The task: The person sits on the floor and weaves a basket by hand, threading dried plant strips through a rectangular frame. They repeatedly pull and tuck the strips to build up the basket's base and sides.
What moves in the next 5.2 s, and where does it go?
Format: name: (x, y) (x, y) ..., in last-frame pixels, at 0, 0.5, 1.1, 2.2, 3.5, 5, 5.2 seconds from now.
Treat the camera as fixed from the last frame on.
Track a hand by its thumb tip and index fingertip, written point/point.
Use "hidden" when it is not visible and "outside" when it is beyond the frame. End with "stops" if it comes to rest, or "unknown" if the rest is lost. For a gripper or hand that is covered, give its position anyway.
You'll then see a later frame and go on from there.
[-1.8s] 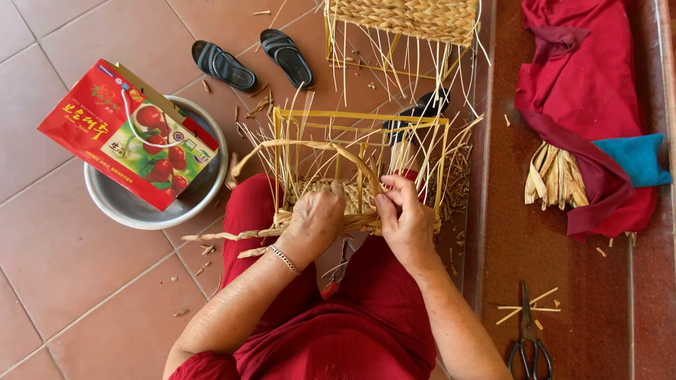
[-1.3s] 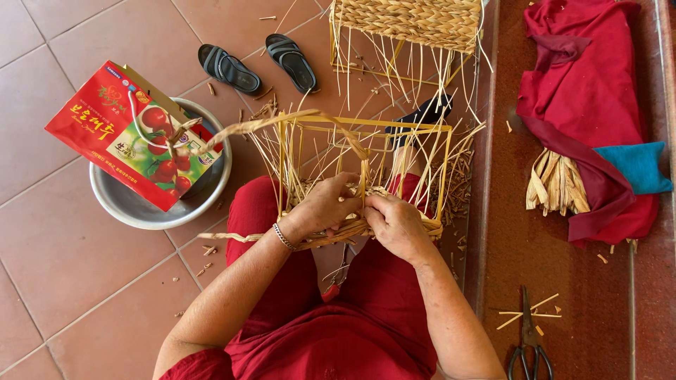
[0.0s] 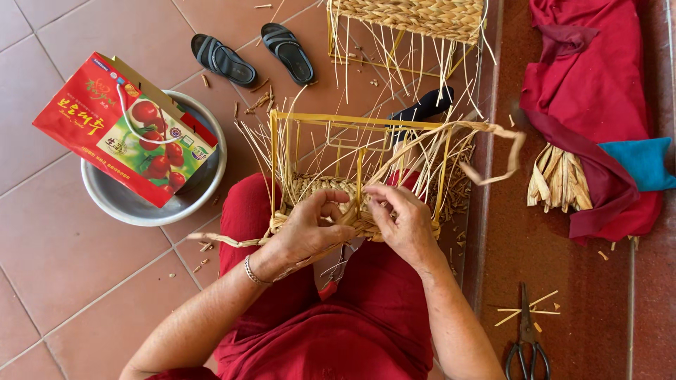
partly woven basket on yellow frame: (359, 177) (357, 179) (363, 173) (369, 170) stops
long dried plant strip: (465, 127) (381, 173) (280, 195) (305, 241) hidden hidden hidden
left hand: (346, 232)/(345, 202) (317, 245)/(320, 236) (250, 238)/(255, 241) (305, 258)/(305, 244) (320, 238)/(319, 213) (303, 246)/(304, 236) (293, 220)/(293, 205)
right hand: (368, 204)/(367, 189) (351, 213)/(367, 189) (371, 207)/(379, 191) (371, 238)/(358, 210) (358, 215)/(348, 208) (347, 210)/(339, 202) (344, 225)/(338, 211)

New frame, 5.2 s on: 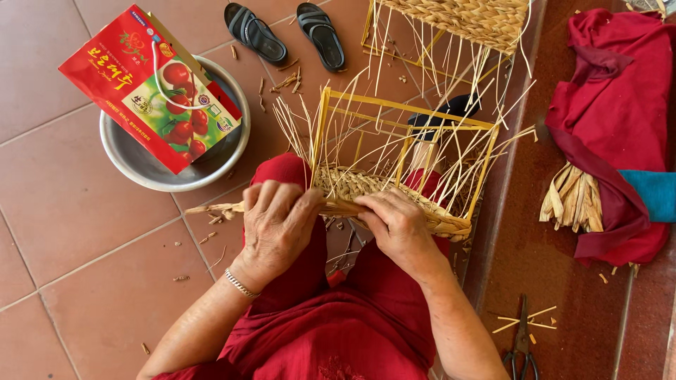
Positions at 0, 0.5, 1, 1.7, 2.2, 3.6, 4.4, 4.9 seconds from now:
partly woven basket on yellow frame: (397, 167) (400, 166) (398, 166) (400, 168) (370, 170) (362, 162) (404, 167) (407, 165)
long dried plant strip: hidden hidden hidden hidden hidden (481, 222) (139, 231) (207, 195)
left hand: (315, 203)/(318, 188) (347, 180)/(337, 164) (344, 208)/(352, 207) (322, 204)/(311, 201) (290, 199)/(280, 201) (292, 218)/(295, 193) outside (346, 211)/(345, 197)
right hand: (362, 215)/(358, 200) (371, 203)/(369, 196) (356, 198)/(359, 192) (361, 194)/(364, 198) (457, 213)/(457, 208) (407, 302)/(417, 304) (379, 211)/(382, 199) (375, 211)/(378, 207)

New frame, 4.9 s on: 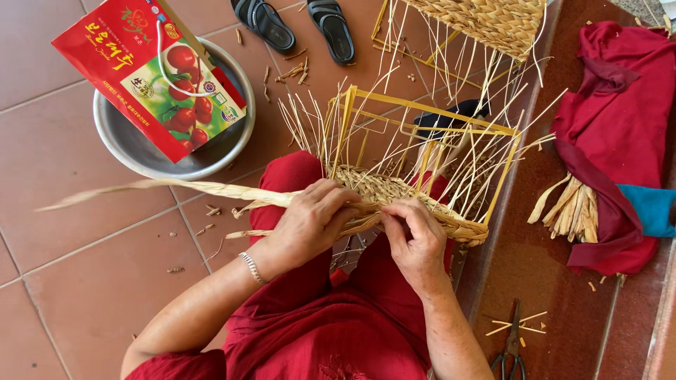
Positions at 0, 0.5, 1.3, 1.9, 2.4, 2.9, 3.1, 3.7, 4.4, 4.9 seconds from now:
long dried plant strip: (211, 189) (278, 180) (250, 171) (261, 185) (252, 210) (235, 210) (234, 214) (240, 219) (316, 94) (296, 133)
left hand: (353, 213)/(354, 198) (369, 217)/(369, 204) (324, 199)/(333, 181) (347, 181)/(338, 180) (353, 218)/(357, 204) (325, 203)/(319, 196) (323, 210)/(313, 210) (319, 235)/(318, 222) (353, 187)/(354, 179) (326, 168)/(333, 171)
right hand: (381, 213)/(385, 209) (381, 203)/(385, 201) (364, 211)/(364, 197) (372, 203)/(372, 195) (356, 204)/(356, 197) (358, 198)/(367, 204) (361, 196)/(369, 204) (355, 195)/(350, 188) (366, 215)/(365, 208) (364, 208)/(368, 201)

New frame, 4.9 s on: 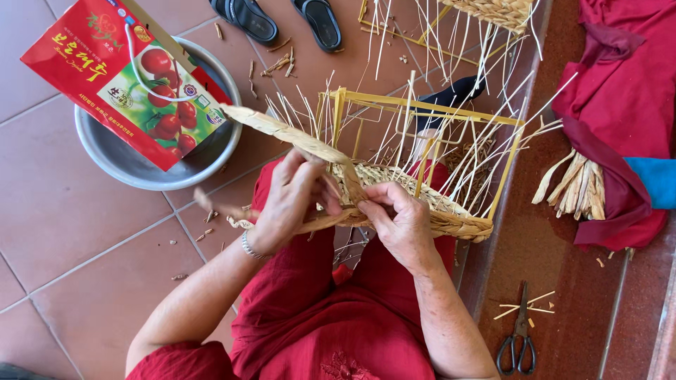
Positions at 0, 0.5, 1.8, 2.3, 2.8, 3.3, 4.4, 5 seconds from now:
partly woven basket on yellow frame: (417, 169) (419, 169) (423, 167) (428, 166) (424, 169) (423, 166) (426, 163) (432, 119)
long dried plant strip: (285, 132) (298, 126) (250, 193) (300, 235) (306, 234) (292, 240) (237, 184) hidden
left hand: (319, 166)/(327, 168) (322, 198)/(326, 168) (326, 194)/(326, 177) (330, 184)/(350, 166) (300, 195)/(306, 174) (212, 160)/(227, 161) (318, 189)/(315, 180) (296, 185)/(296, 175)
right hand: (362, 203)/(366, 195) (350, 204)/(352, 203) (349, 190)/(356, 179) (336, 195)/(343, 187) (351, 191)/(349, 181) (347, 196)/(345, 184) (335, 197)/(345, 191) (424, 124)/(441, 127)

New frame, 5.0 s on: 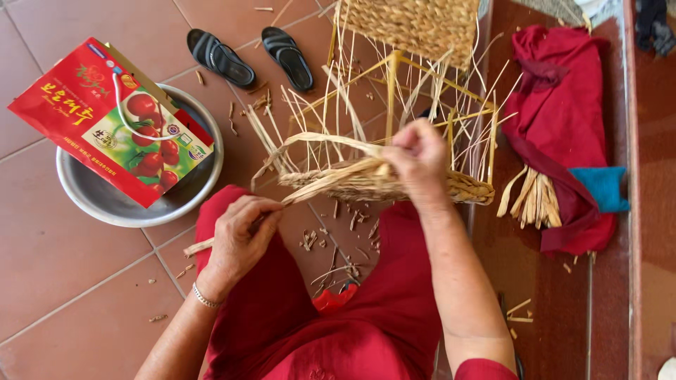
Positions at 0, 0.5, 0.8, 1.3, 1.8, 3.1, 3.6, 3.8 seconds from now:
partly woven basket on yellow frame: (396, 142) (337, 147) (320, 143) (324, 168) (317, 159) stops
left hand: (275, 210)/(274, 200) (235, 150)/(222, 142) (227, 154)/(208, 143) (245, 184)/(217, 151) (348, 221)/(353, 214) (349, 205)/(349, 202) (374, 231)/(372, 212) (366, 222)/(363, 214)
right hand: (390, 148)/(404, 149) (452, 171)/(468, 168) (425, 174)/(427, 165) (408, 214)/(407, 206) (400, 206)/(400, 199) (394, 197)/(396, 199) (391, 193)/(387, 190) (396, 199)/(391, 191)

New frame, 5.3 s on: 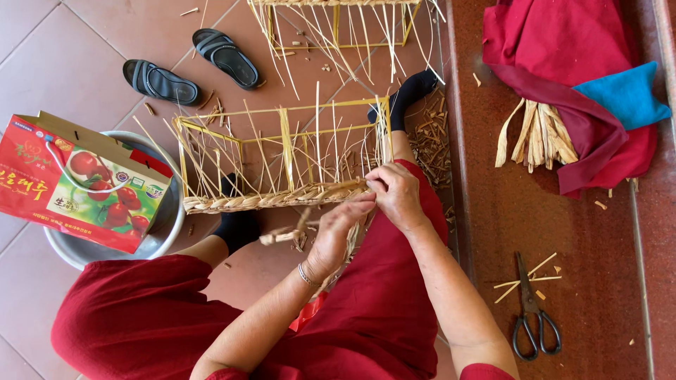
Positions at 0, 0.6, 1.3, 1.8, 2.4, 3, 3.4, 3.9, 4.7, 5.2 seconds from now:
partly woven basket on yellow frame: (285, 156) (289, 157) (292, 155) (309, 149) (316, 146) (302, 149) (292, 151) (286, 155) (292, 150) (293, 151)
left hand: (356, 212)/(369, 202) (327, 200)/(328, 194) (280, 203)/(278, 204) (225, 218)/(227, 219) (219, 221)/(224, 212) (211, 216)/(209, 208) (338, 238)/(333, 229) (321, 207)/(333, 189) (326, 172)/(346, 179) (323, 186)/(321, 179)
right hand: (369, 180)/(370, 175) (369, 181)/(372, 178) (374, 172)/(380, 159) (386, 167)/(398, 151) (510, 230)/(511, 225) (464, 226)/(465, 217) (381, 182)/(366, 167) (359, 178)/(357, 174) (362, 175)/(360, 168) (356, 174)/(359, 172)

